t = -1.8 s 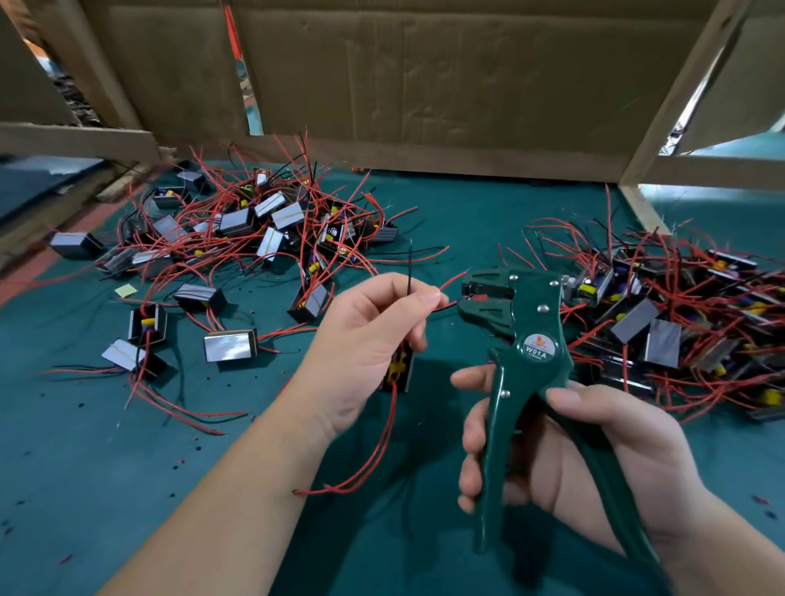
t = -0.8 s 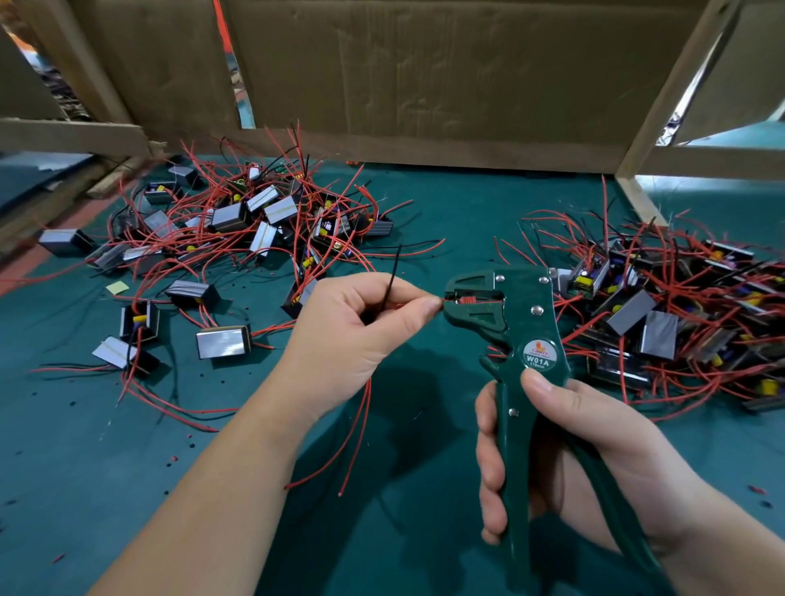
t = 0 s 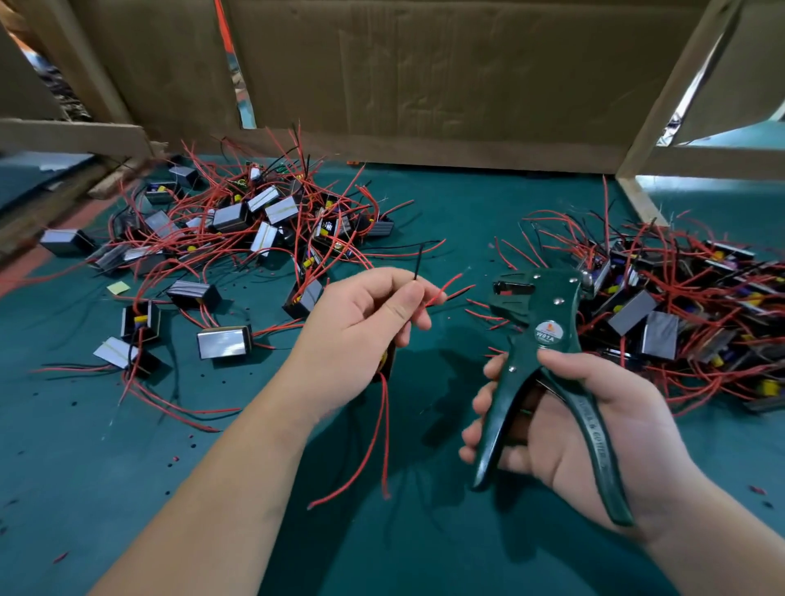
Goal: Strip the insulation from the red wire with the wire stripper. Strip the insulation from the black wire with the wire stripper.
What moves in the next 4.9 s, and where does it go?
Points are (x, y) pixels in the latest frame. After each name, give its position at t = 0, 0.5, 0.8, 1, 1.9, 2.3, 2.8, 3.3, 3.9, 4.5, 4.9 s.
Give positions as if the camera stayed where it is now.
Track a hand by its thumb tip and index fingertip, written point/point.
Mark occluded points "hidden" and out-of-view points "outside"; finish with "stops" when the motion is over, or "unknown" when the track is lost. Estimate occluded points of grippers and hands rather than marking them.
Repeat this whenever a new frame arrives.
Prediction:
green wire stripper: (542, 342) (519, 361) (521, 361) (525, 363) (474, 381) (667, 303) (608, 308) (575, 322) (569, 324) (561, 328) (563, 328)
black module with red and black wires: (386, 360) hidden hidden hidden (422, 367) (572, 253) hidden hidden hidden hidden hidden
black module with red and black wires: (304, 297) (304, 297) (304, 297) (304, 297) (304, 297) (304, 297) (290, 293) (330, 259) (347, 244) (394, 413) (417, 366)
left hand: (419, 285)/(441, 299) (436, 318)/(440, 330) (430, 313)/(433, 328) (428, 318)/(439, 333) (399, 262)/(418, 294) (276, 225)/(308, 251) (300, 302)/(277, 278) (338, 256)/(310, 256) (355, 256)/(337, 238) (476, 339)/(435, 349) (392, 365)/(440, 282)
right hand: (554, 379)/(477, 377) (532, 408)/(465, 420) (522, 403)/(471, 422) (517, 394)/(476, 426) (458, 379)/(387, 405) (579, 345)/(550, 299) (609, 366)/(517, 319) (596, 378)/(485, 337) (592, 379)/(481, 335) (585, 393)/(469, 344) (586, 388)/(482, 341)

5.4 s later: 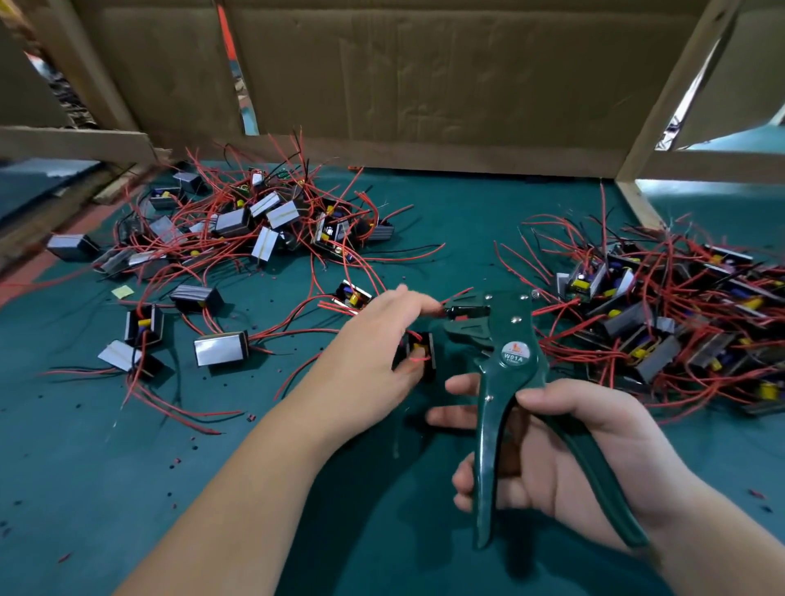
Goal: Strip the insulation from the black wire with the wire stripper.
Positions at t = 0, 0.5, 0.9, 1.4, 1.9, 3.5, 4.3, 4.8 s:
green wire stripper: (509, 362) (516, 351) (521, 348) (541, 340) (560, 332) (534, 369) (562, 337) (546, 353)
black module with red and black wires: (417, 353) (431, 360) (410, 370) (431, 386) (450, 400) hidden hidden hidden
left hand: (416, 349)/(445, 312) (426, 332)/(415, 280) (263, 238)/(201, 171) (315, 240)/(335, 216) (484, 359)/(496, 364) (424, 318)/(429, 329) (420, 294)/(422, 327) (437, 293)/(423, 323)
right hand: (530, 425)/(438, 395) (550, 408)/(438, 375) (556, 407)/(441, 373) unknown

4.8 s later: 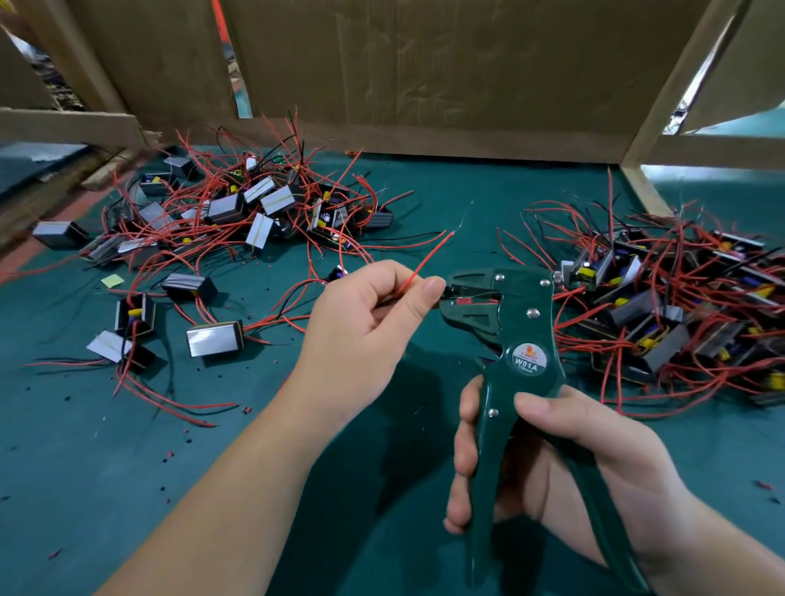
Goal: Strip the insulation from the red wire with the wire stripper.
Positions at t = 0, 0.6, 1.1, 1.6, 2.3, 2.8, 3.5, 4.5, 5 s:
green wire stripper: (555, 343) (536, 363) (515, 362) (556, 329) (592, 311) (598, 306) (545, 333) (597, 320) (535, 355)
black module with red and black wires: hidden hidden (419, 344) (489, 296) (627, 278) stops
black module with red and black wires: (337, 275) (337, 275) (337, 275) (350, 267) (364, 259) (405, 314) hidden (372, 348) hidden
left hand: (439, 280)/(424, 312) (431, 271)/(430, 294) (389, 247)/(405, 280) (374, 240)/(406, 275) (372, 263)/(381, 232) (403, 265)/(391, 246) (435, 295)/(442, 289) (425, 288)/(443, 290) (452, 325)/(447, 314)

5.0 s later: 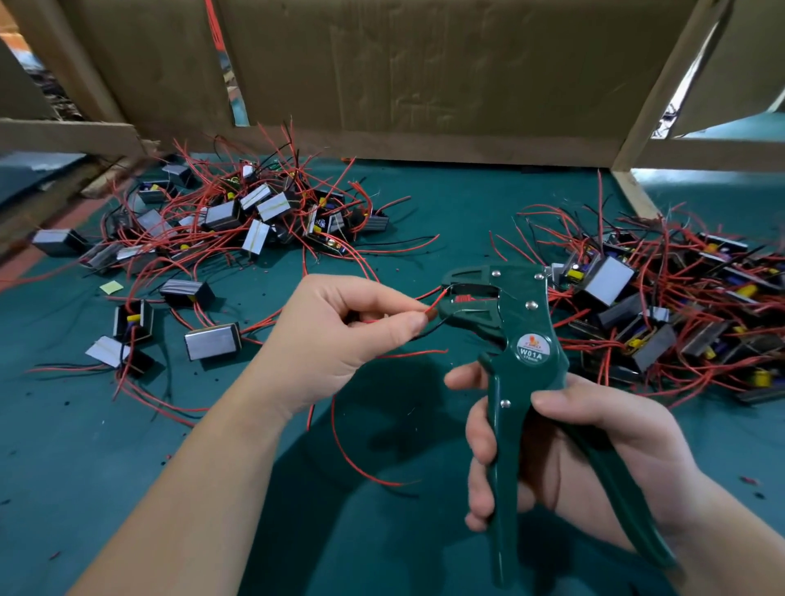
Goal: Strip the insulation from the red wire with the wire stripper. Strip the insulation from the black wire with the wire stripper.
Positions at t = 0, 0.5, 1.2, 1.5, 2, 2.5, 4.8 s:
green wire stripper: (525, 356) (525, 370) (527, 374) (534, 358) (526, 352) (509, 384) (539, 344)
black module with red and black wires: hidden hidden hidden hidden hidden (348, 376) (366, 355)
left hand: (441, 328)/(436, 317) (421, 335)/(428, 327) (420, 337)/(422, 328) (422, 331)/(417, 337) (426, 327)/(419, 326) (395, 364)/(388, 370) (419, 319)/(430, 304)
right hand: outside/(281, 577) (418, 406)/(396, 414) (514, 419)/(485, 427) (502, 380)/(501, 416) (533, 387)/(475, 387) (521, 417)/(463, 439) (557, 363)/(474, 374)

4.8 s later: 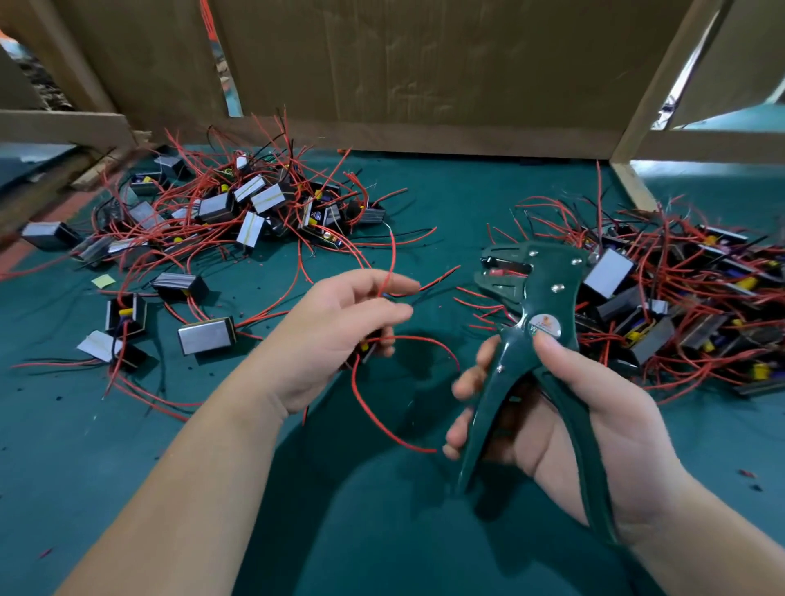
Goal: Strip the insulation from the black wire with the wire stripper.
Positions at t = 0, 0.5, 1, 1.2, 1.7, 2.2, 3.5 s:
green wire stripper: (536, 337) (484, 362) hidden hidden hidden hidden (526, 327)
black module with red and black wires: (363, 349) (412, 349) (568, 266) (568, 266) (568, 266) hidden hidden
black module with red and black wires: (179, 288) (179, 288) (179, 288) hidden hidden hidden (359, 361)
left hand: (415, 312)/(426, 297) (384, 248)/(425, 264) unknown
right hand: (554, 356)/(470, 367) (477, 374)/(401, 393) unknown

